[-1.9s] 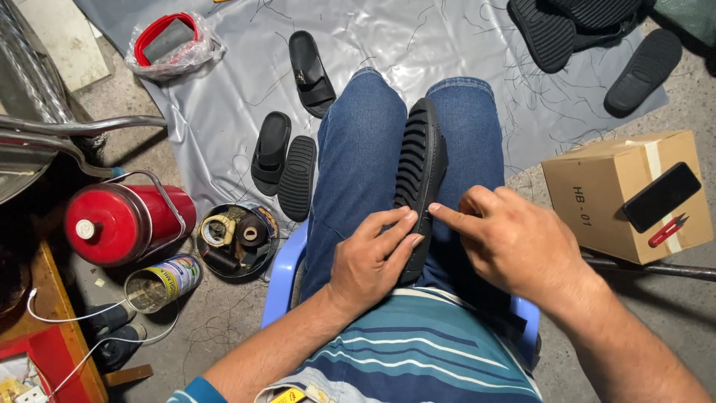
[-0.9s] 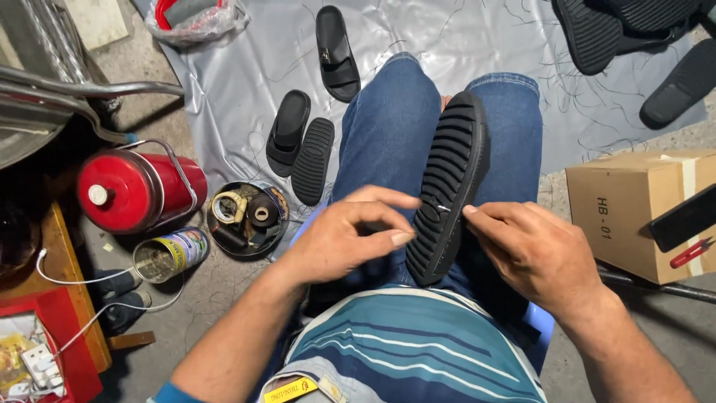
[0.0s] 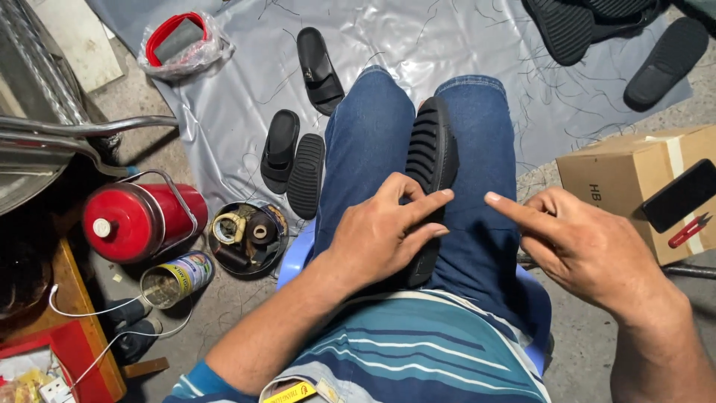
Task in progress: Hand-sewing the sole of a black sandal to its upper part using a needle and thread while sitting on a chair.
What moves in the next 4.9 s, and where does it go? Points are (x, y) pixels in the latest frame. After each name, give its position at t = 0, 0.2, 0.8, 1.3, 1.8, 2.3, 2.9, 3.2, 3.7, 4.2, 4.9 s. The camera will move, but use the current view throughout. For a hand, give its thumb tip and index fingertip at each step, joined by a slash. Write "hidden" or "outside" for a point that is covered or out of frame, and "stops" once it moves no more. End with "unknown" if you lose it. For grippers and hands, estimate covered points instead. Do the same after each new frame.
sewing awl needle with black thread: (488, 206) (484, 205) (449, 221) (459, 217) (471, 212) (478, 223) (445, 207) (442, 208) (440, 207) (433, 204) hidden
left hand: (440, 232)/(448, 196) (443, 222)/(448, 208) (431, 254)/(434, 248) (393, 244)/(412, 210) (375, 324)/(395, 316) (389, 225)/(409, 206) (424, 235)/(420, 199) (425, 232)/(421, 209) (431, 233)/(429, 212) (379, 233)/(384, 228) (415, 222)/(449, 189)
right hand: (525, 242)/(490, 198) (524, 240)/(486, 200) (459, 230)/(460, 225) (576, 196)/(581, 161) (453, 202)/(444, 195) (458, 221)/(452, 206) (478, 227)/(445, 203) (476, 226)/(443, 203) (460, 217)/(445, 203) (460, 222)/(447, 202) (511, 240)/(474, 199)

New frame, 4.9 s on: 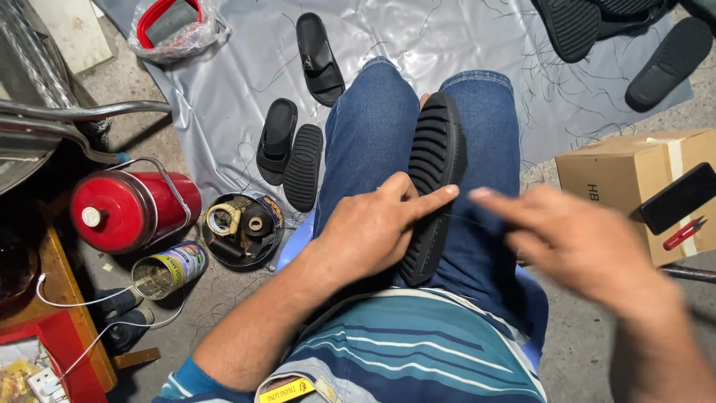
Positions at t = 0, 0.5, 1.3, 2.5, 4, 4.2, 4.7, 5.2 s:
sewing awl needle with black thread: hidden hidden outside (465, 205) (445, 194) (451, 196) (440, 194) (501, 196)
left hand: (418, 222)/(455, 189) (447, 216)/(451, 211) (422, 236)/(427, 212) (305, 158)/(309, 175) (445, 223)/(447, 203) (408, 221)/(415, 210) (418, 199)/(430, 173) (458, 224)/(464, 183)
right hand: (513, 242)/(478, 199) (472, 239)/(463, 190) outside (495, 223)/(468, 197) (465, 206)/(456, 192) (468, 210)/(458, 197) (466, 218)/(454, 195) (554, 229)/(508, 186)

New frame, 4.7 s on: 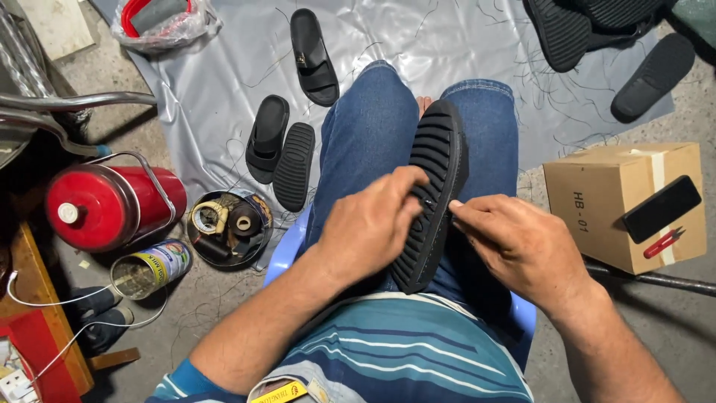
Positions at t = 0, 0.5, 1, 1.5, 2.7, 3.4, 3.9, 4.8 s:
black slide sandal with ribbed sole: (433, 196) (438, 189) (435, 195) (437, 194) (431, 202) (433, 190) (433, 190) (431, 180)
sewing awl needle with black thread: (436, 205) (497, 208) (495, 227) hidden (496, 227) (448, 204) (447, 204) (427, 196)
left hand: (415, 210)/(427, 184) (454, 236)/(461, 195) (429, 209)/(434, 200) (422, 256)/(424, 253) (402, 226)/(437, 198) (437, 236)/(429, 199) (431, 229)/(426, 202) (422, 231)/(423, 207)
right hand: (462, 230)/(451, 207) (547, 242)/(503, 199) (459, 218)/(449, 213) (454, 234)/(452, 231) (463, 213)/(458, 204) (489, 222)/(454, 199) (489, 219)/(451, 197) (454, 206)/(451, 197)

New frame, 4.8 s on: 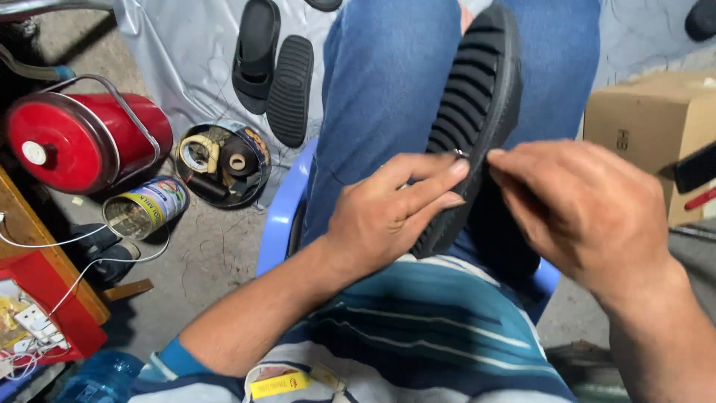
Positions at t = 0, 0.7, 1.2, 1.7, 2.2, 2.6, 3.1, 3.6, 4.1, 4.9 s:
black slide sandal with ribbed sole: (472, 132) (464, 130) (452, 138) (458, 159) (465, 158) (464, 160) (468, 160) (470, 162) (472, 152) (477, 135)
sewing awl needle with black thread: (465, 154) (461, 156) (523, 171) (545, 198) (528, 183) (516, 172) (546, 179) (507, 167) (495, 158) (482, 144)
left hand: (452, 198)/(459, 170) (429, 173)/(446, 137) (436, 190)/(471, 142) (464, 181)/(472, 170) (446, 223)/(454, 215) (424, 191)/(438, 164) (449, 216)/(473, 161) (300, 96)/(292, 93) (468, 191)/(467, 159) (479, 190)/(486, 156)
right hand: (501, 170)/(498, 159) (497, 190)/(484, 157) (580, 216)/(538, 157) (504, 198)/(485, 192) (683, 142)/(686, 143) (511, 180)/(514, 173) (512, 164)/(506, 156) (556, 199)/(521, 163) (543, 186)/(502, 149) (517, 161)/(510, 144)

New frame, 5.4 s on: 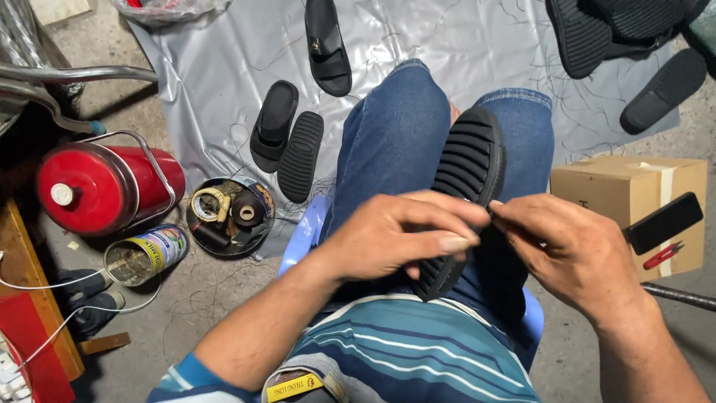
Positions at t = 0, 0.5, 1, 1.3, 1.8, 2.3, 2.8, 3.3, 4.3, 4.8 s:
black slide sandal with ribbed sole: (463, 195) (466, 212) (474, 221) (477, 225) (478, 221) (471, 220) (469, 221) (466, 205) (463, 225) (462, 217)
sewing awl needle with black thread: (489, 208) (507, 215) (526, 222) (538, 228) (532, 226) (528, 225) (520, 223) (505, 242) (480, 230) (479, 225)
left hand: (459, 247)/(472, 242) (443, 228)/(501, 193) (484, 221)/(493, 215) (476, 208)/(479, 210) (458, 256)/(464, 250) (463, 289)/(467, 296) (444, 231)/(473, 204) (458, 264)/(450, 199) (462, 264)/(455, 228) (462, 249)/(455, 227)
right hand: (503, 231)/(495, 210) (511, 244)/(492, 212) (546, 252)/(525, 201) (495, 227)/(486, 219) (583, 204)/(578, 207) (504, 220)/(504, 215) (494, 214)/(494, 214) (478, 237)/(481, 239) (515, 257)/(486, 226) (512, 244)/(480, 219)

